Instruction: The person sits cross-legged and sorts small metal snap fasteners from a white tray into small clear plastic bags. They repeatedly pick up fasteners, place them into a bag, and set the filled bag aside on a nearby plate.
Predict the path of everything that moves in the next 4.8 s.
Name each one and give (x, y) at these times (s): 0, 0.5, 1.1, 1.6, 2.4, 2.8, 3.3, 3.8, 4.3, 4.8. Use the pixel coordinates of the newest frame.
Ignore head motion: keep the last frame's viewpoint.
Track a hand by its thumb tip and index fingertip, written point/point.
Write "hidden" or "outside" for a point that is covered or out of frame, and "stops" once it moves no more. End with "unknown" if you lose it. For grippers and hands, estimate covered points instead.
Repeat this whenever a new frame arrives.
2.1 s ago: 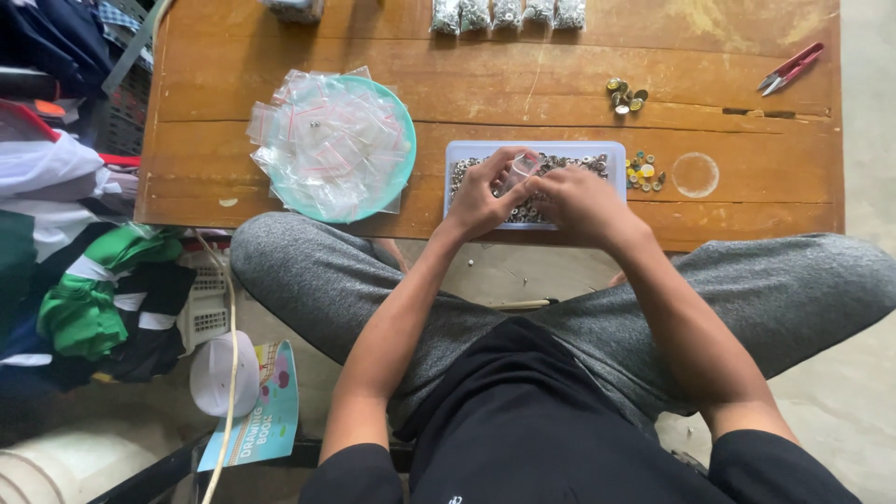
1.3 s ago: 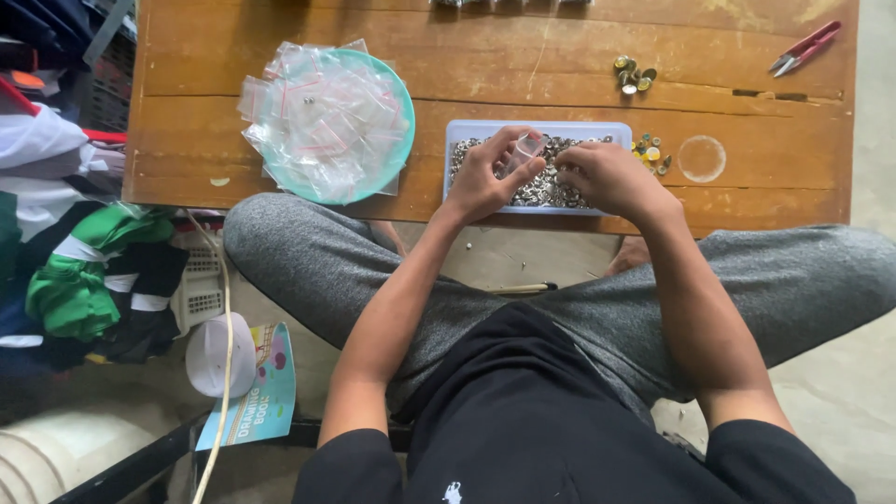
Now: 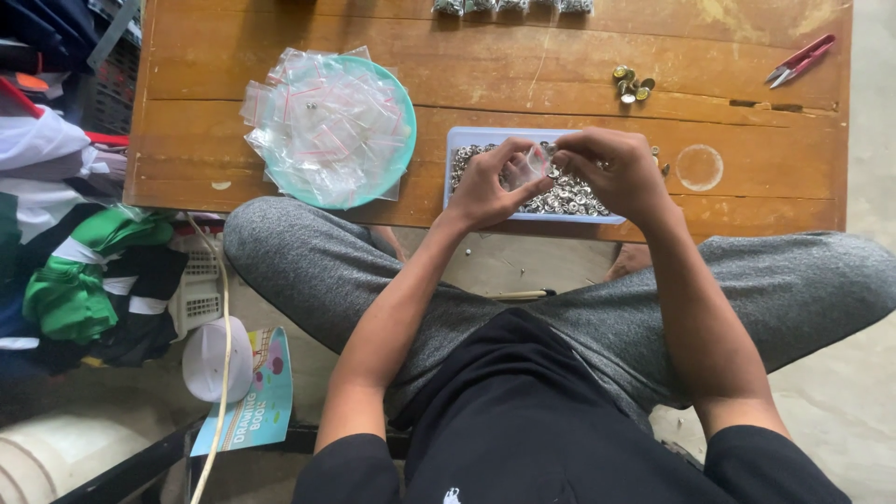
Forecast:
small clear plastic zip bag: (526, 168) (514, 157) (516, 158) (517, 161) (528, 174) (525, 168) (512, 158) (511, 156) (518, 164) (526, 173)
left hand: (554, 184)/(545, 150) (538, 161)/(534, 146) (540, 162)/(534, 148) (541, 165)/(535, 149) (556, 185)/(549, 152) (553, 180)/(548, 153) (541, 163)/(530, 144) (541, 168)/(518, 147) (546, 176)/(527, 160) (553, 188)/(541, 167)
right hand: (557, 156)/(551, 147) (545, 179)/(532, 154) (560, 171)/(544, 152) (564, 160)/(562, 151) (545, 151)/(539, 146) (570, 131)/(555, 120) (579, 159)/(585, 155) (553, 173)/(542, 170) (571, 152)/(555, 148) (546, 154)/(534, 136)

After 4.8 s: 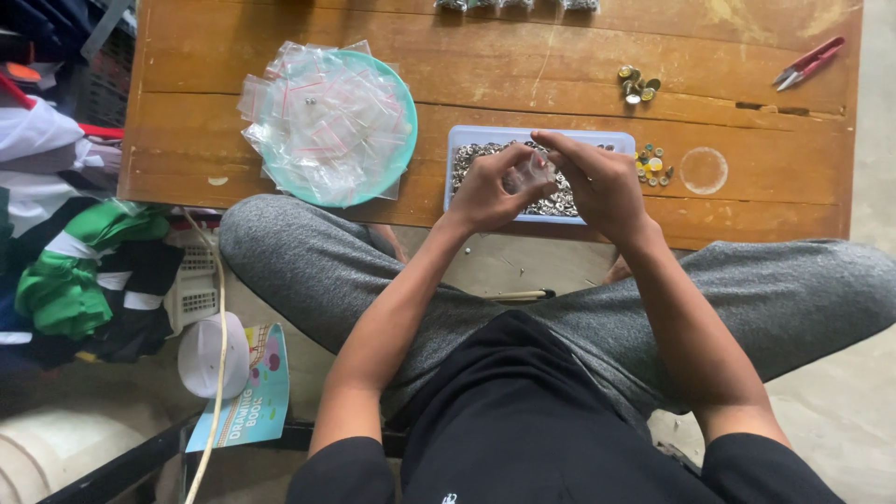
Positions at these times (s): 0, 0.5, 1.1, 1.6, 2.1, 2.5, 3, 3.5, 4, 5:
small clear plastic zip bag: (529, 174) (525, 168) (550, 171) (541, 174) (536, 182) (536, 181) (534, 180) (527, 183) (540, 180) (540, 182)
left hand: (556, 189)/(544, 168) (554, 184)/(544, 155) (548, 192)/(555, 177) (543, 190)/(541, 186) (545, 201)/(540, 191) (545, 205)/(538, 193) (548, 194)/(539, 189) (546, 189)/(533, 193) (558, 208)/(549, 194) (552, 218)/(550, 180)
right hand: (550, 155)/(538, 137) (539, 179)/(535, 164) (564, 161)/(557, 157) (554, 169)/(550, 166) (554, 178)/(547, 174) (556, 175)/(553, 170) (553, 176)/(546, 173) (550, 184)/(543, 178) (559, 181)/(550, 177) (557, 184)/(554, 180)

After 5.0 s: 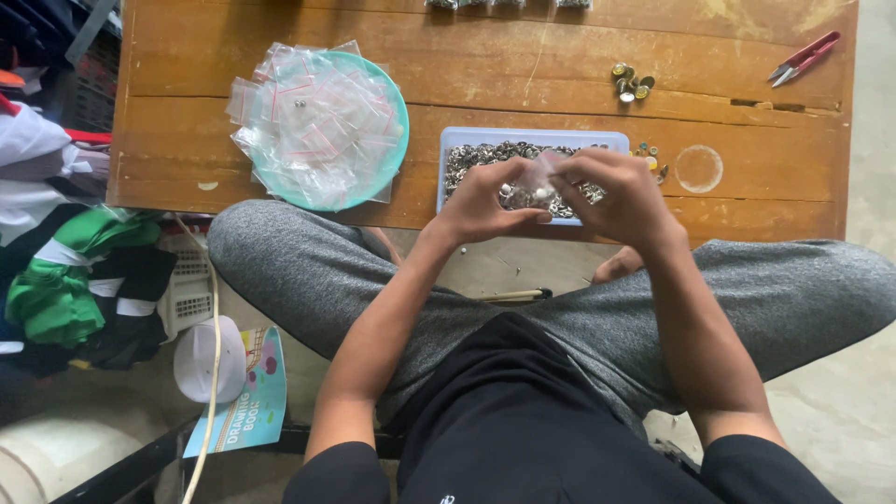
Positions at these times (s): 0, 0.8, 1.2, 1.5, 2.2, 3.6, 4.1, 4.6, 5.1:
small clear plastic zip bag: (536, 181) (512, 161) (508, 155) (506, 156) (519, 168) (528, 180) (529, 182) (527, 180) (527, 173)
left hand: (548, 217)/(547, 178) (539, 176)/(525, 155) (531, 163)/(525, 137) (527, 163)/(521, 133) (545, 183)/(531, 162) (554, 195)/(544, 163) stops
right hand: (554, 183)/(550, 179) (567, 148)/(563, 138) (537, 190)/(533, 174) (556, 188)/(546, 178) (570, 171)/(557, 161) (555, 161)/(542, 152) (548, 170)/(531, 161) (548, 173)/(533, 161) (555, 177)/(547, 171)

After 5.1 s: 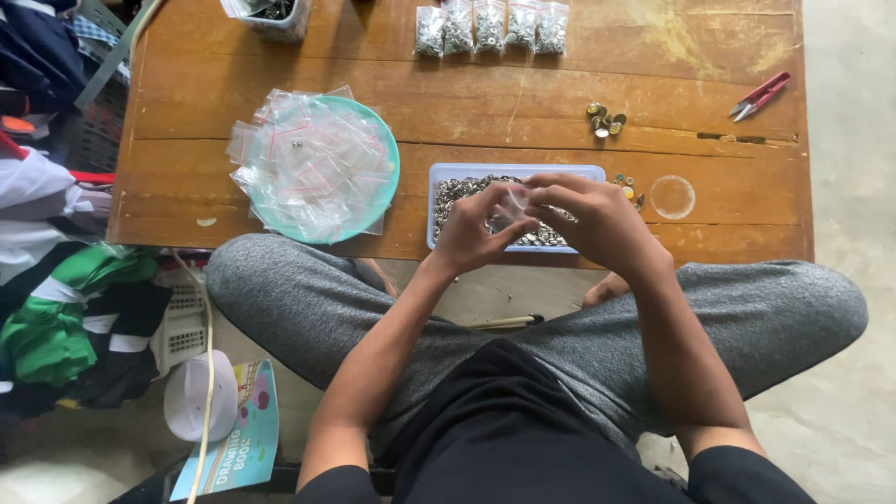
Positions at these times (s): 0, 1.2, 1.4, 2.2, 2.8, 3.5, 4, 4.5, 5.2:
small clear plastic zip bag: (510, 207) (517, 206) (524, 207) (523, 210) (517, 206) (506, 203) (510, 207) (499, 201) (491, 198)
left hand: (540, 225)/(526, 198) (536, 231)/(529, 214) (541, 230)/(536, 216) (545, 235)/(532, 224) (542, 229)/(523, 174) (537, 220)/(521, 185) (537, 228)/(522, 201) (531, 218)/(511, 193) (526, 205)/(507, 183)
right hand: (535, 210)/(528, 205) (543, 207)/(529, 196) (546, 203)/(534, 195) (546, 205)/(533, 197) (544, 217)/(524, 208) (537, 205)/(521, 172) (534, 213)/(521, 186) (531, 207)/(520, 194) (542, 193)/(532, 183)

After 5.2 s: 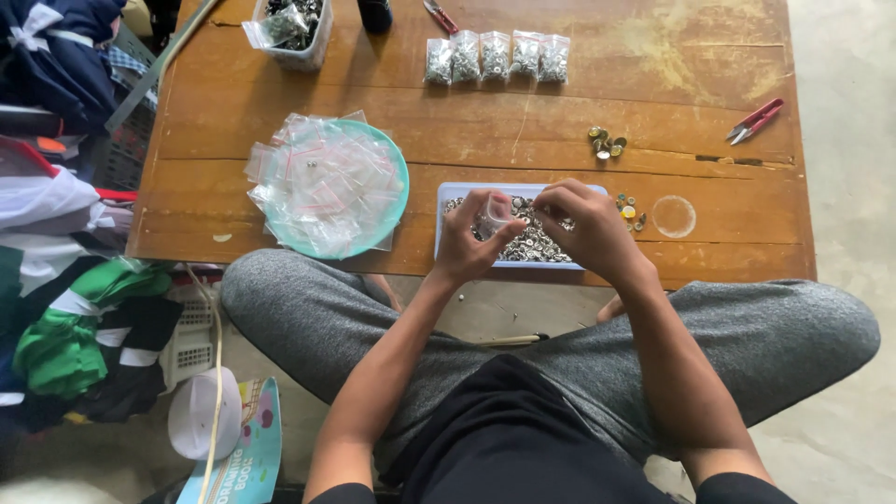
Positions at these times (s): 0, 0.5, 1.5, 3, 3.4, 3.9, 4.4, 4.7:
small clear plastic zip bag: (493, 218) (516, 225) (519, 230) (496, 216) (495, 217) (514, 224) stops
left hand: (526, 226)/(508, 205) (544, 241)/(526, 206) (546, 248)/(531, 213) (525, 218)/(509, 201) (523, 219)/(508, 203) (540, 236)/(523, 208) stops
right hand: (542, 215)/(532, 205) (546, 221)/(531, 213) (543, 211)/(534, 198) (533, 241)/(527, 228) (538, 220)/(526, 207) (529, 205)/(526, 201) (523, 209)/(528, 201) (520, 213)/(531, 208)

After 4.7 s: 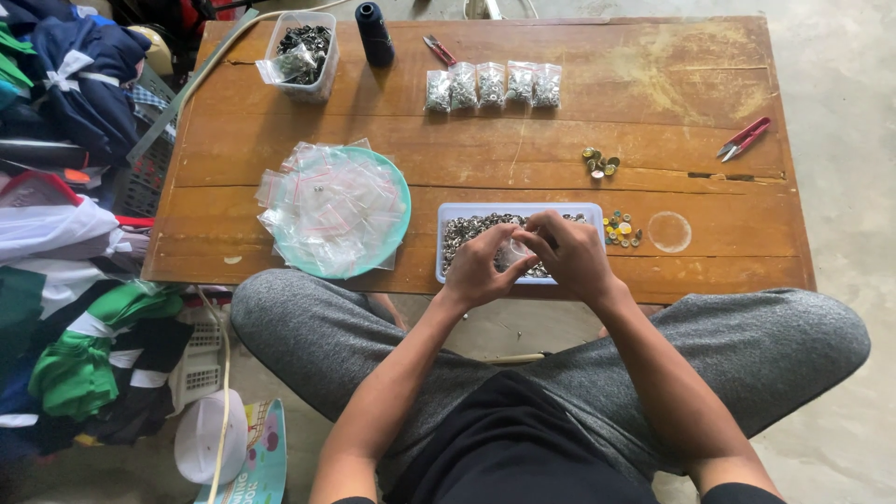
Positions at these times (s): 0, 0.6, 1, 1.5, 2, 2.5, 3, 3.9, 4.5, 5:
small clear plastic zip bag: (514, 251) (495, 231) (498, 234) (501, 239) (500, 239) (502, 246) stops
left hand: (536, 260)/(524, 231) (520, 235)/(503, 220) (526, 241)/(509, 223) (531, 245)/(513, 229) (537, 255)/(511, 222) (531, 243)/(522, 230) (523, 241)/(520, 231) (522, 242)/(519, 231) (515, 242)/(519, 234) (522, 239)/(518, 230)
right hand: (517, 235)/(527, 230) (513, 250)/(511, 234) (536, 231)/(527, 220) (539, 234)/(535, 225) (533, 235)/(529, 223) (524, 235)/(523, 225) (525, 233)/(523, 225) (522, 238)/(523, 228) (524, 233)/(526, 222) (535, 226)/(529, 215)

